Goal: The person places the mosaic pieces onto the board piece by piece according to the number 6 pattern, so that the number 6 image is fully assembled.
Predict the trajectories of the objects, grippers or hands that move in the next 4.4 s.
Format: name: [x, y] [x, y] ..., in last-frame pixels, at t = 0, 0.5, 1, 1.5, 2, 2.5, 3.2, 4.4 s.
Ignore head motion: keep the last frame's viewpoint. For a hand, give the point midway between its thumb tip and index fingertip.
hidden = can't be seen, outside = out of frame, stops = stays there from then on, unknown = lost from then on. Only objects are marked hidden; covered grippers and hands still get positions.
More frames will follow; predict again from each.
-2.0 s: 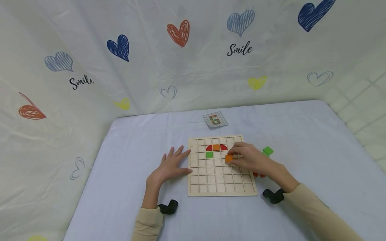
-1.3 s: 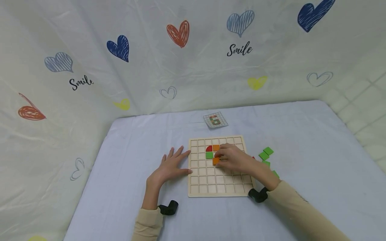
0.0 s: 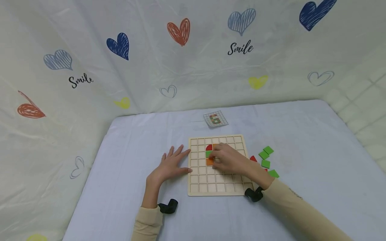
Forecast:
right hand: [217, 164] [232, 161] [249, 162] [259, 163] [260, 162] [260, 161] [268, 158] [261, 156]

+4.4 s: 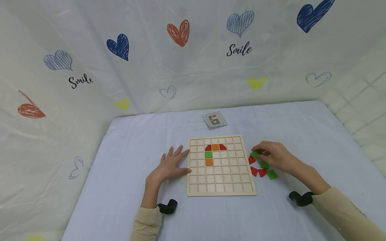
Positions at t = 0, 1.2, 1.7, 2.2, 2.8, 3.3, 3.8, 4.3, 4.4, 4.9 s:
green square tile: [255, 155] [234, 157] [226, 159] [220, 161] [216, 161] stops
right hand: [260, 156] [240, 159] [231, 161] [225, 163] [222, 163] [222, 164] [231, 161] [245, 162] [248, 163] [256, 161]

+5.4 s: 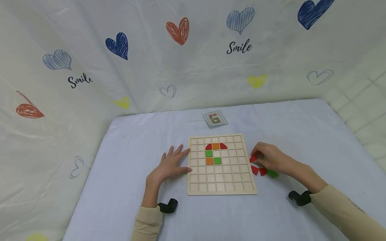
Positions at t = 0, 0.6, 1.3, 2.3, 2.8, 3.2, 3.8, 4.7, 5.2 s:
red quarter-circle tile: [253, 159] [251, 155] [243, 158] [226, 159] stops
right hand: [259, 160] [256, 156] [246, 158] [229, 158] [228, 159] [229, 160] [230, 160] [249, 158] [266, 151]

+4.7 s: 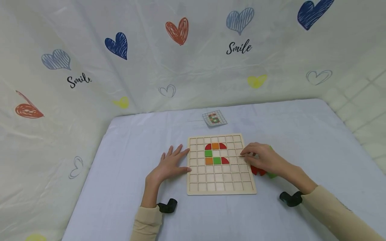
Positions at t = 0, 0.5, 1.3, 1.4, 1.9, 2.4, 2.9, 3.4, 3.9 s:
green square tile: hidden [269, 150] [270, 149] [270, 149] [265, 149] [254, 153] [242, 159] [234, 165] [230, 167]
right hand: [248, 159] [265, 152] [273, 152] [274, 151] [269, 150] [260, 155] [248, 161] [239, 166] [235, 169]

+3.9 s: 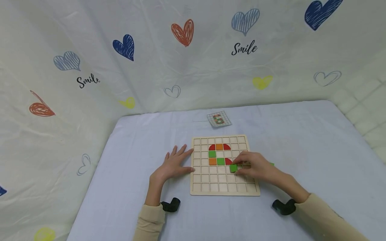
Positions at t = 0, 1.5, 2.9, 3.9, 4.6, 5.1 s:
red quarter-circle tile: hidden hidden [259, 171] [256, 168] [246, 171] [236, 174]
right hand: [239, 170] [242, 171] [264, 174] [262, 171] [252, 173] [241, 174]

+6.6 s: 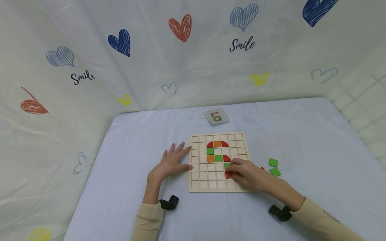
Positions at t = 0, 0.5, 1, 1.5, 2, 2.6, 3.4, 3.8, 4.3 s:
green square tile: [275, 172] [275, 172] [275, 172] [275, 172] [275, 172] [269, 169] [247, 169] [236, 171] [227, 173]
right hand: [233, 177] [239, 177] [258, 173] [274, 174] [278, 175] [274, 172] [253, 171] [241, 173] [231, 175]

